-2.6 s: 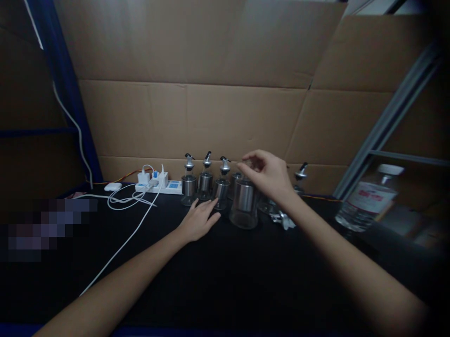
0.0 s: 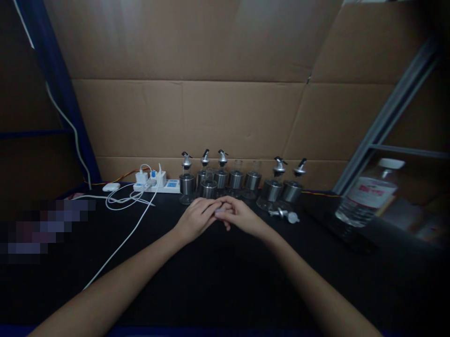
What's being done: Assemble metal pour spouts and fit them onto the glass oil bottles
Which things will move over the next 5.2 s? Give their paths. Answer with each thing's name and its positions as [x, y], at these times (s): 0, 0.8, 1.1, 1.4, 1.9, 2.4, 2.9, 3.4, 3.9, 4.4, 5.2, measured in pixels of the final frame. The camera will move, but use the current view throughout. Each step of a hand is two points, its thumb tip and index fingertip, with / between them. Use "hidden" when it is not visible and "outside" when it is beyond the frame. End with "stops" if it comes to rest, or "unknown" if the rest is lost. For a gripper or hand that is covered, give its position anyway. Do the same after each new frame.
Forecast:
metal pour spout: hidden [216, 209] [217, 210] [215, 213] [214, 214] [216, 218] [218, 218] [219, 224] [220, 227] [216, 215] [214, 212]
left hand: [217, 218]/[223, 205] [214, 216]/[221, 202] [214, 217]/[223, 204] [216, 219]/[222, 206] [215, 221]/[223, 210] [216, 226]/[225, 213] [219, 227]/[224, 218] [221, 229]/[224, 224] [218, 228]/[218, 229] [219, 221]/[223, 211] [218, 218]/[221, 204]
right hand: [216, 211]/[214, 202] [234, 210]/[232, 209] [229, 205]/[226, 202] [225, 208]/[220, 204] [222, 217]/[222, 211] [225, 222]/[219, 210] [226, 226]/[215, 216] [225, 232]/[215, 222] [223, 237]/[217, 227] [223, 221]/[216, 213] [252, 208]/[243, 206]

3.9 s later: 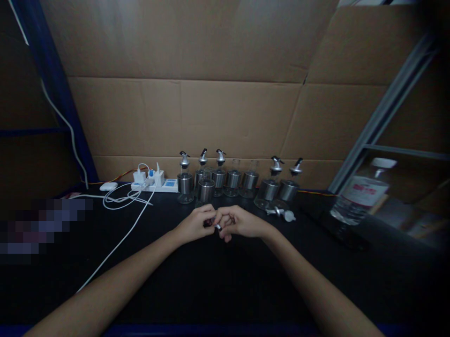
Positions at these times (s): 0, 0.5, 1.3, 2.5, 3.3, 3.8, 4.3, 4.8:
metal pour spout: [217, 226] [214, 214] [212, 211] [209, 212] [209, 211] stops
left hand: [215, 227]/[216, 228] [217, 220]/[221, 210] [216, 217]/[219, 202] [212, 214]/[219, 211] [215, 212]/[218, 208] [214, 212]/[218, 209] [214, 210]/[216, 210] [211, 207]/[212, 211]
right hand: [220, 235]/[215, 225] [220, 220]/[214, 212] [250, 206]/[241, 205] [231, 202]/[230, 202] [218, 211]/[216, 207] [219, 209]/[214, 205] [216, 208]/[214, 205] [213, 217]/[206, 201]

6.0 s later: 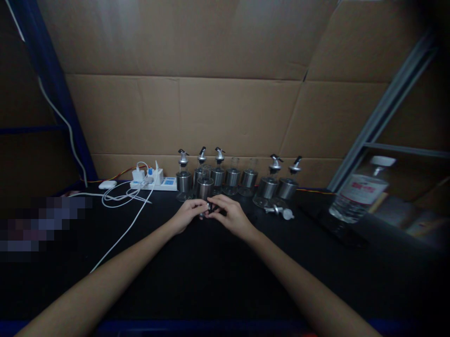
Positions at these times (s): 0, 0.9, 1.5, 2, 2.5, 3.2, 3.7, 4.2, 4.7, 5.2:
small black spout lever: [211, 207] [210, 207] [210, 208] [211, 208] [210, 207] [209, 208] [208, 204] [210, 204] [205, 198] [202, 200]
left hand: [209, 207]/[211, 211] [209, 207]/[209, 213] [208, 208]/[211, 212] [209, 209]/[211, 213] [207, 208]/[210, 211] [207, 208]/[210, 213] [206, 204]/[210, 206] [209, 204]/[212, 207] [206, 200]/[207, 205] [209, 204]/[207, 203]
right hand: [210, 215]/[204, 200] [209, 215]/[203, 200] [211, 216]/[203, 201] [211, 216]/[205, 201] [210, 216]/[203, 201] [207, 216]/[202, 201] [207, 214]/[203, 194] [207, 216]/[206, 198] [224, 199]/[224, 183] [221, 214]/[217, 208]

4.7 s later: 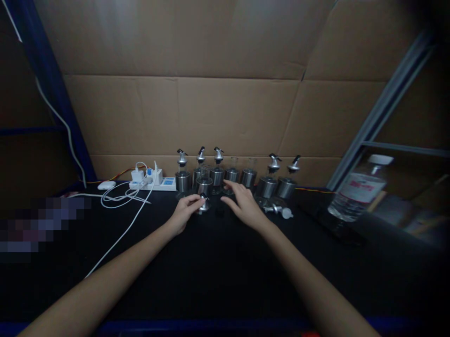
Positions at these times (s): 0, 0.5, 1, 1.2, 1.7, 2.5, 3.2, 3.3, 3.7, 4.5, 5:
metal pour spout: [202, 206] [208, 207] [209, 199] [207, 197] [211, 205] [208, 210] [207, 209] [207, 209] [210, 210] [215, 211] [210, 206]
black rubber stopper: [219, 213] [219, 212] [220, 198] [219, 198] [218, 203] [212, 208] [212, 209] [212, 209] [215, 210] [215, 207] [215, 205]
left hand: [205, 200]/[206, 205] [208, 204]/[206, 203] [205, 201]/[202, 197] [205, 200]/[202, 197] [211, 207]/[211, 211] [207, 207]/[209, 214] [209, 209]/[207, 215] [209, 209]/[207, 215] [211, 210]/[208, 216] [215, 212]/[214, 216] [211, 206]/[210, 213]
right hand: [223, 198]/[223, 182] [220, 214]/[217, 208] [223, 200]/[222, 194] [221, 201]/[222, 195] [223, 205]/[218, 201] [218, 209]/[211, 210] [216, 211]/[209, 210] [216, 211]/[210, 210] [215, 213]/[214, 207] [221, 212]/[219, 206] [218, 210]/[215, 203]

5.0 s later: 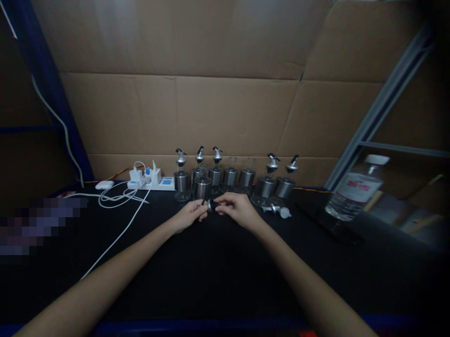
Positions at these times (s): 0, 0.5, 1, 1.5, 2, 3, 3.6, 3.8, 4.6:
glass oil bottle with steel sleeve: [203, 188] [203, 188] [203, 188] [202, 188] [209, 196] [222, 222] [222, 221] [221, 222] [213, 203]
metal pour spout: [209, 206] [209, 206] [210, 202] [219, 196] [234, 183] [236, 181] [232, 185] [230, 187] [217, 173]
black rubber stopper: [214, 205] [214, 206] hidden hidden hidden [230, 190] hidden hidden hidden
left hand: [210, 206]/[209, 213] [208, 207]/[208, 212] [207, 206]/[210, 207] [203, 200]/[193, 182] [209, 207]/[198, 184] [228, 244]/[227, 211] [228, 244]/[228, 211] [227, 243]/[227, 212] [218, 220]/[212, 192]
right hand: [216, 209]/[214, 202] [214, 209]/[214, 205] [215, 202]/[212, 198] [215, 201]/[215, 193] [228, 185]/[231, 182] [236, 184]/[230, 175] [232, 185]/[225, 183] [231, 186]/[223, 186] [228, 190]/[219, 187]

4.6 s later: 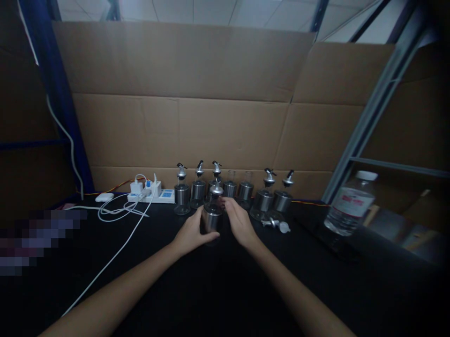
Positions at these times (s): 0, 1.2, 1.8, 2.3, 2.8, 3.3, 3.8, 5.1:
glass oil bottle with steel sleeve: [212, 218] [212, 200] [212, 200] [212, 200] [216, 197] [233, 196] [231, 192] [231, 192]
glass oil bottle with steel sleeve: [230, 189] [229, 195] [219, 214] [203, 219] [196, 210] [198, 211] [203, 215] [203, 200]
metal pour spout: [217, 189] [216, 177] [216, 177] [216, 177] [219, 176] [236, 175] [234, 171] [234, 171]
left hand: [218, 236]/[212, 206] [205, 226]/[213, 220] [216, 247]/[216, 216] [211, 230]/[208, 213] [204, 217]/[195, 203] [207, 219]/[197, 205] [210, 225]/[203, 206] [208, 233]/[223, 223]
right hand: [227, 204]/[219, 201] [236, 184]/[230, 180] [230, 197]/[220, 194] [214, 209]/[212, 187] [213, 219]/[206, 212] [225, 209]/[224, 208] [233, 209]/[226, 202] [244, 215]/[241, 214]

